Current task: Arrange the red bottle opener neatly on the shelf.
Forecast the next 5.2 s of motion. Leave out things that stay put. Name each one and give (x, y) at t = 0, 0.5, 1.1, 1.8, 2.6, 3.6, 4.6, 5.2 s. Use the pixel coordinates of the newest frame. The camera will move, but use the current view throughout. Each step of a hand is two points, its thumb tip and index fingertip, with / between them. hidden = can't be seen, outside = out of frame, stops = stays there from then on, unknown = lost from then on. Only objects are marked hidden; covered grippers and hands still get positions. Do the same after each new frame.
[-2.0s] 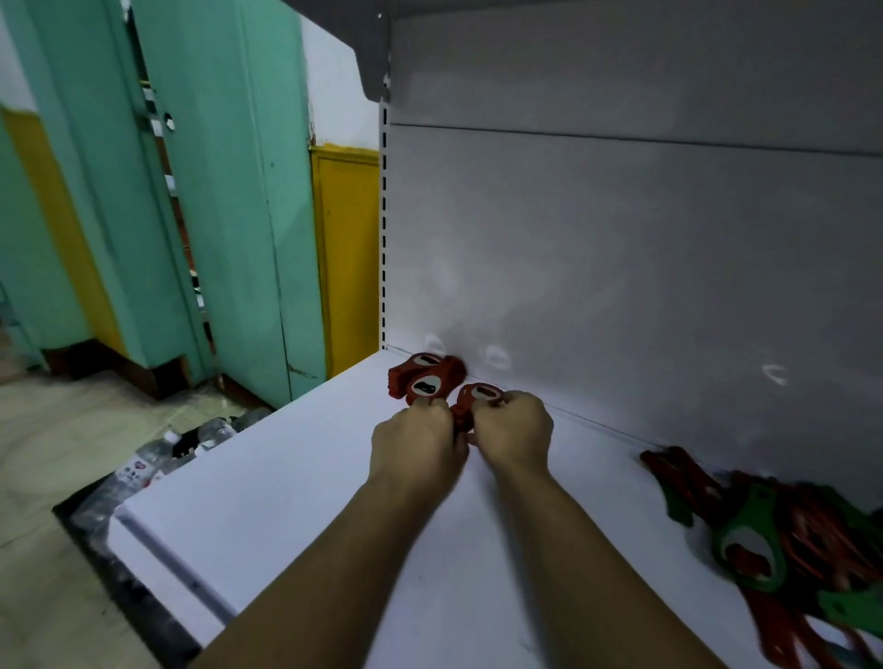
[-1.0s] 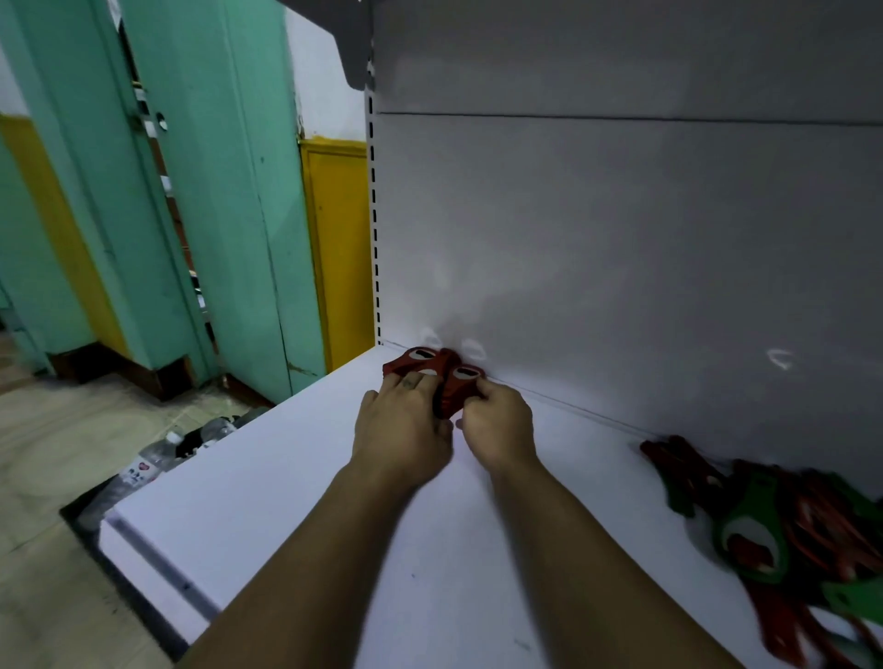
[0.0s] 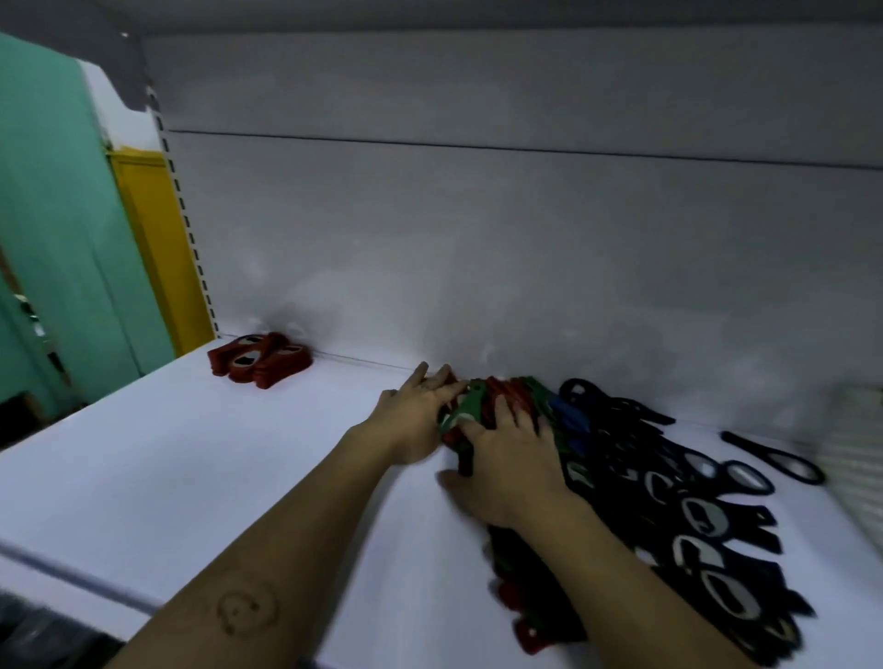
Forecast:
stack of red bottle openers: hidden (448, 408) (438, 398) (437, 385) (437, 368) (449, 379) (484, 399) (448, 383)
green bottle opener: (469, 404) (469, 416) (478, 403) hidden hidden (478, 450) stops
left hand: (438, 425)/(464, 375) (437, 416)/(460, 388) (422, 393)/(431, 386) (418, 366)/(425, 387) (419, 344)/(437, 374) (457, 385)/(463, 382) (472, 362)/(512, 398) (425, 348)/(463, 390)
right hand: (439, 468)/(454, 415) (475, 445)/(481, 425) (481, 445)/(492, 425) (449, 437)/(471, 415) (483, 419)/(489, 428) (499, 404)/(512, 385) (512, 382)/(516, 383) (495, 403)/(507, 379)

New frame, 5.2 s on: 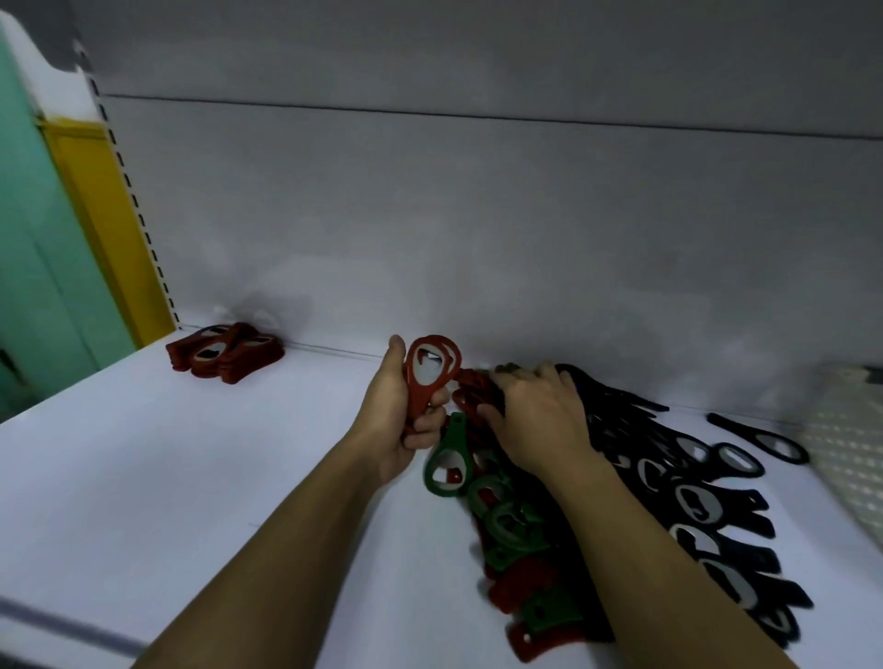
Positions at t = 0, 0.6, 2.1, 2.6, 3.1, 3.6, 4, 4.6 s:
stack of red bottle openers: (428, 375) (439, 386) (436, 381) (464, 394) (467, 397) (464, 406) (453, 407) (473, 412)
left hand: (402, 338)/(444, 383) (422, 351)/(468, 380) (416, 344)/(454, 384) (438, 346)/(466, 392) (445, 347)/(486, 390) (456, 350)/(484, 411) (445, 337)/(499, 381) (476, 353)/(513, 377)
right hand: (478, 394)/(490, 367) (482, 384)/(483, 377) (487, 376)/(490, 374) (494, 373)/(495, 371) (487, 376)/(502, 336) (488, 385)/(489, 342) (420, 485)/(462, 335) (427, 476)/(470, 341)

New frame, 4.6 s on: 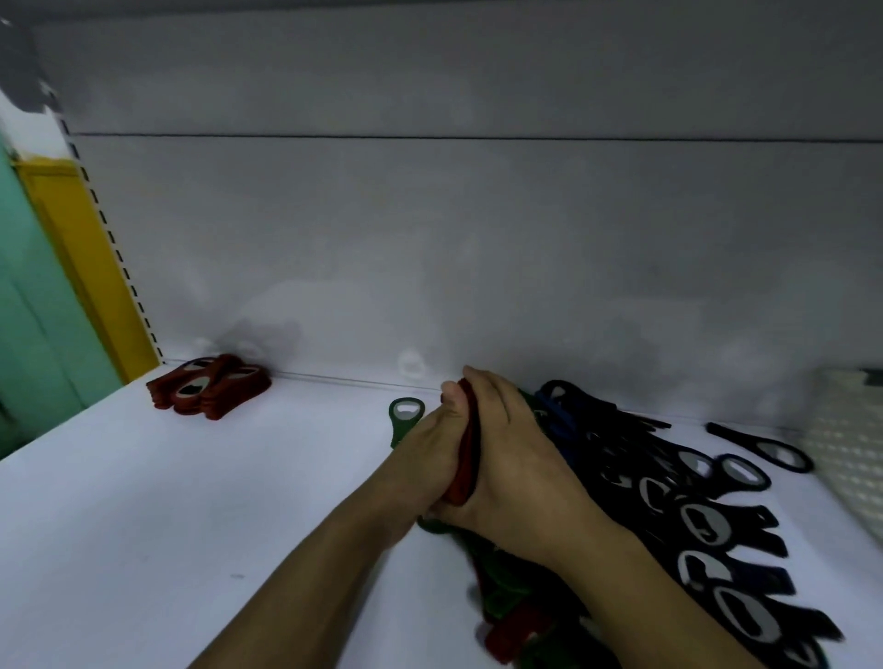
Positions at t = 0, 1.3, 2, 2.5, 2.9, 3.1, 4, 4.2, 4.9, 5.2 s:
stack of red bottle openers: (464, 441) (456, 449) (455, 453) (449, 455) (451, 445) (455, 437) (447, 403) (420, 410) (303, 444) (217, 431)
left hand: (462, 380)/(504, 402) (460, 404)/(501, 440) (480, 423)/(496, 443) (452, 390)/(496, 413) (472, 448)/(495, 452) (476, 451)/(489, 466) (483, 392)/(468, 391) (442, 372)/(452, 387) (294, 377)/(325, 403) (186, 361)/(237, 387)
right hand: (419, 512)/(458, 366) (416, 505)/(451, 359) (418, 509)/(449, 378) (421, 507)/(445, 371) (413, 508)/(452, 355) (417, 499)/(456, 356) (492, 399)/(452, 415) (452, 415)/(421, 426) (310, 440)/(296, 478) (216, 411)/(204, 454)

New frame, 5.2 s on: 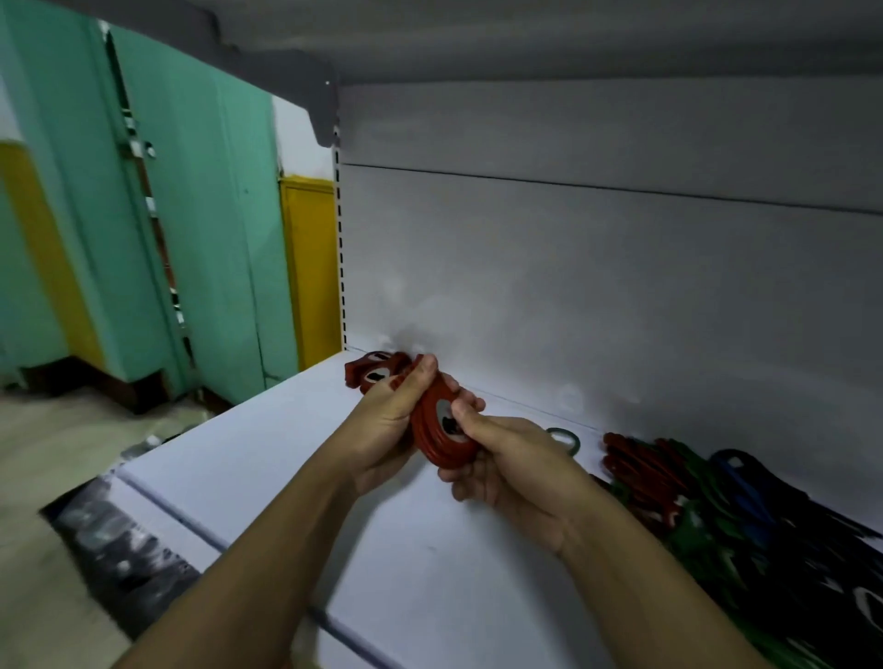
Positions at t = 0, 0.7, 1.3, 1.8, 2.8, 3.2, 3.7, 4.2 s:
stack of red bottle openers: (440, 419) (431, 396) (418, 397) stops
bunch of red bottle openers: hidden hidden hidden hidden (645, 482) (639, 457) (661, 463) (653, 469)
left hand: (435, 357)/(460, 386) (404, 419)/(396, 354) (397, 413)/(396, 362) (395, 411)/(398, 364) (654, 497)/(620, 456) (661, 454)/(626, 428) (666, 442)/(651, 436) (629, 465)/(630, 456)
right hand: (450, 403)/(431, 436) (432, 375)/(438, 396) (430, 388)/(431, 401) (449, 387)/(456, 367) (695, 539)/(675, 517) (698, 500)/(686, 475) (708, 498)/(695, 471) (709, 464)/(701, 454)

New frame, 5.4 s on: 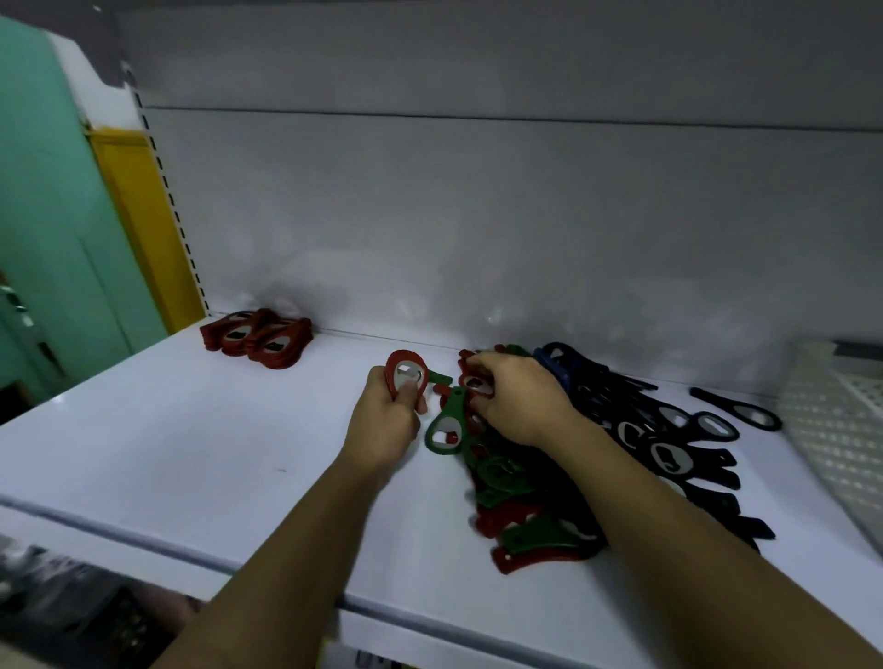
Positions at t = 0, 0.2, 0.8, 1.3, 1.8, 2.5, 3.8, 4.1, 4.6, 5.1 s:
bunch of red bottle openers: (406, 379) (410, 379) (408, 375) (413, 378) (435, 383) (417, 381) (437, 384) (441, 399) (413, 375) (421, 381)
left hand: (411, 372)/(414, 377) (413, 371)/(414, 370) (409, 368)/(419, 375) (411, 368)/(422, 374) (450, 379)/(449, 370) (424, 375)/(421, 365) (434, 367)/(461, 373) (426, 356)/(455, 411) (405, 352)/(430, 371) (418, 365)/(428, 372)
right hand: (473, 396)/(466, 357) (477, 405)/(451, 374) (465, 395)/(453, 363) (460, 368)/(472, 325) (436, 373)/(438, 367) (466, 396)/(476, 390) (452, 369)/(447, 358) (442, 354)/(442, 331) (414, 434)/(447, 325) (446, 436)/(458, 395)

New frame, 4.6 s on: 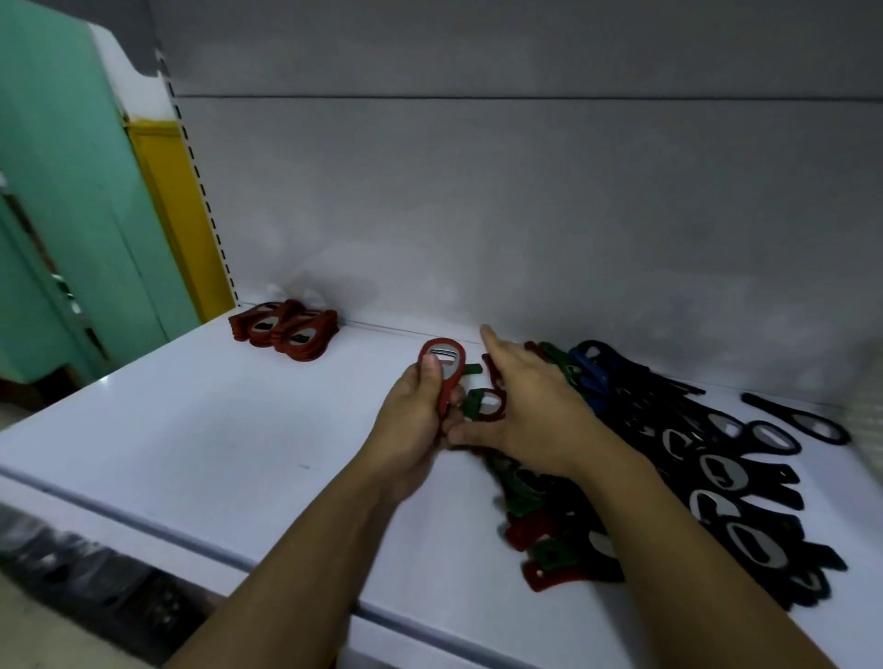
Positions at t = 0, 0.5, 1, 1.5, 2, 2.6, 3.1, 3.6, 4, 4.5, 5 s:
bunch of red bottle openers: (441, 372) (449, 379) (444, 374) (468, 412) (475, 403) (450, 407) (433, 392) (439, 394) (431, 391) (434, 389) (444, 401)
red bottle opener: hidden hidden hidden hidden hidden hidden (485, 408) (479, 415) (479, 393) (463, 386) (454, 401)
left hand: (433, 349)/(460, 369) (447, 363)/(457, 370) (417, 344)/(456, 394) (467, 371)/(488, 398) (459, 364)/(491, 416) (426, 342)/(467, 421) (398, 337)/(456, 405) (412, 345)/(462, 414) (400, 343)/(455, 406) (399, 343)/(477, 389) (411, 346)/(471, 408)
right hand: (441, 435)/(478, 320) (474, 438)/(488, 395) (513, 394)/(508, 373) (476, 387)/(478, 366) (479, 363)/(469, 358) (462, 362)/(447, 350) (472, 417)/(487, 399) (451, 439)/(457, 400) (463, 431)/(457, 356) (456, 398)/(454, 320) (434, 410)/(464, 322)

